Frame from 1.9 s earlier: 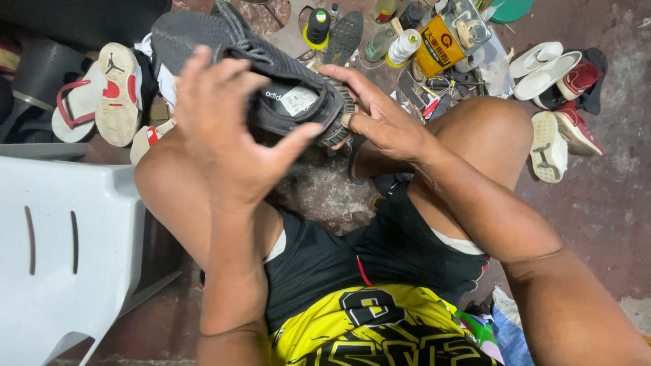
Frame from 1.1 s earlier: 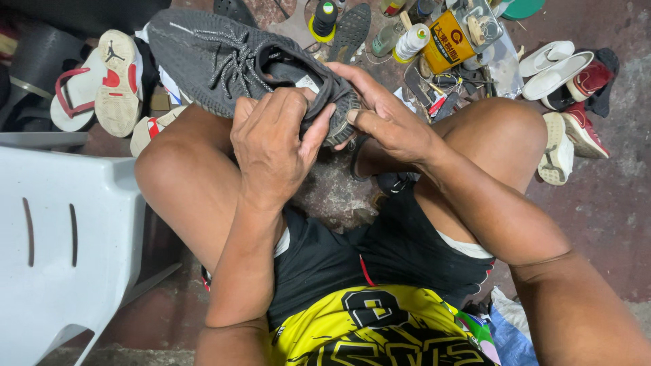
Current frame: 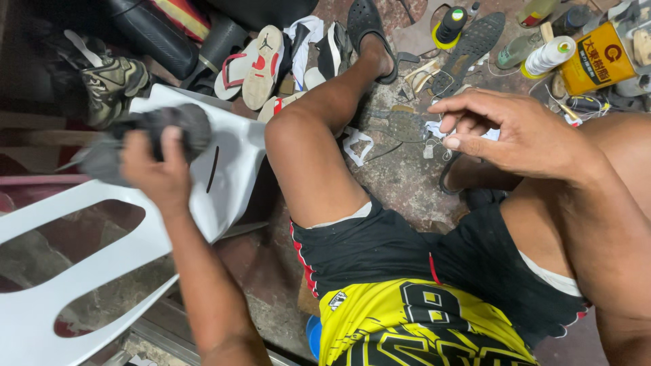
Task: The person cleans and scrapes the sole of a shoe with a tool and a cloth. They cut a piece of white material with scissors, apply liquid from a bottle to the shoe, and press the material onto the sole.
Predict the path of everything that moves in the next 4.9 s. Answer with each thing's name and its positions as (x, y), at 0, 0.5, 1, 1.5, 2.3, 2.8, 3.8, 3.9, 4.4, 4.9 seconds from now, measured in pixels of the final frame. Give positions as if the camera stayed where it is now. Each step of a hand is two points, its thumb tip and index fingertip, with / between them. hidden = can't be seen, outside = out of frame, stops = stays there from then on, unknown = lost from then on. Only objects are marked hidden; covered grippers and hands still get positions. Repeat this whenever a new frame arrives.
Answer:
dark gray knit sneaker: (142, 144) (177, 162) (247, 178) stops
dark sneaker with peeling sole: hidden hidden hidden hidden hidden (499, 218) (508, 227) (530, 226) outside outside
left hand: (170, 129)/(158, 140) (211, 154)/(195, 147) (293, 171)/(242, 145) (297, 193)/(299, 196) (326, 177)/(332, 183) (343, 159)/(346, 165) (331, 146)/(330, 149) (332, 141)/(331, 144) (428, 107)/(428, 101) (614, 128)/(627, 110)
right hand: (454, 143)/(433, 109) (483, 135)/(467, 102) (587, 144)/(625, 108) (572, 203)/(587, 191) (589, 215)/outside (478, 256)/(482, 241) (517, 265)/(523, 261) (537, 258)/(540, 262) outside outside

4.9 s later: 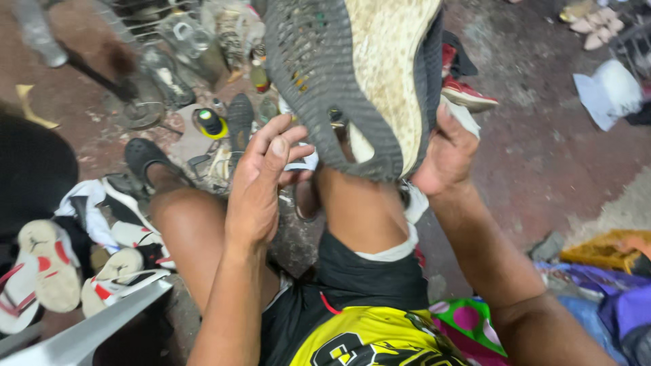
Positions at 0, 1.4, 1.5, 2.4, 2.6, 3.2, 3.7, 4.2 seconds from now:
dark sneaker with peeling sole: (381, 76) (376, 103) (377, 99) (392, 157) (379, 166) (322, 192) (291, 237) (270, 227)
left hand: (278, 143)/(286, 122) (246, 234)/(248, 214) (233, 239)/(241, 211) (120, 266)/(180, 188) (203, 238)/(184, 180) (215, 205)/(169, 181) (200, 195)/(186, 173) (205, 208)/(186, 185)
right hand: (443, 108)/(412, 84) (414, 111)/(372, 89) (413, 113)/(377, 91) (330, 214)/(328, 183) (322, 221)/(312, 196) (284, 250)/(276, 237) (328, 189)/(300, 199) (297, 224)/(280, 203)

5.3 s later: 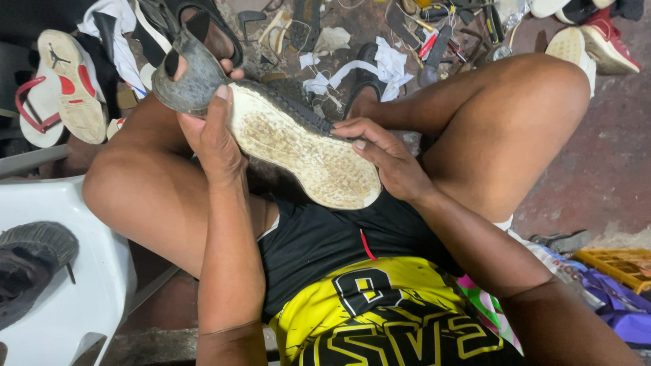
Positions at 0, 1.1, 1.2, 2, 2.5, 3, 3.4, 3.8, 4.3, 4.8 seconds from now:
dark sneaker with peeling sole: (303, 145) (301, 153) (301, 151) (310, 147) (313, 156) (314, 157) (308, 158) (301, 150) (296, 142) (296, 136)
left hand: (225, 91)/(192, 53) (225, 75)/(227, 44) (223, 75)/(229, 44) (246, 53)/(272, 46) (308, 132)/(294, 135) (317, 144)/(297, 138) (312, 152)/(294, 151) (308, 144)/(290, 145) (277, 106)/(266, 103) (281, 99)/(281, 100)
right hand: (357, 148)/(338, 139) (338, 172)/(330, 135) (339, 172)/(333, 134) (333, 152)/(329, 127) (318, 160)/(317, 151) (321, 161)/(326, 144) (316, 171)/(323, 154) (387, 161)/(379, 127) (549, 91)/(538, 91) (359, 77)/(358, 75)

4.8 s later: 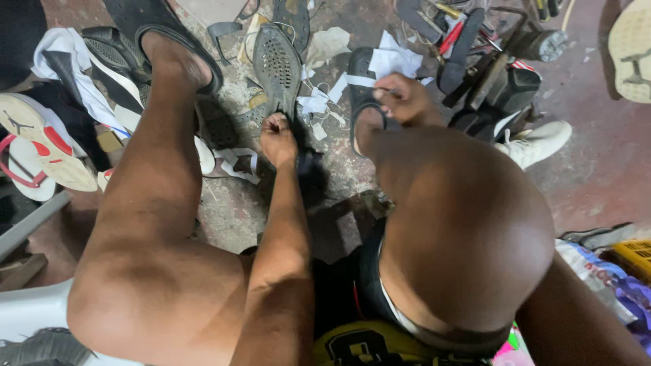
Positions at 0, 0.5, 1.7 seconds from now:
dark sneaker with peeling sole: (303, 163) (298, 145) (297, 150)
white cloth strip: (331, 94) (307, 101) (361, 73)
left hand: (282, 118)/(282, 118) (272, 113)/(273, 112) (353, 83)/(348, 71)
right hand: (377, 95)/(376, 89) (317, 107)/(314, 96) (365, 71)/(361, 69)

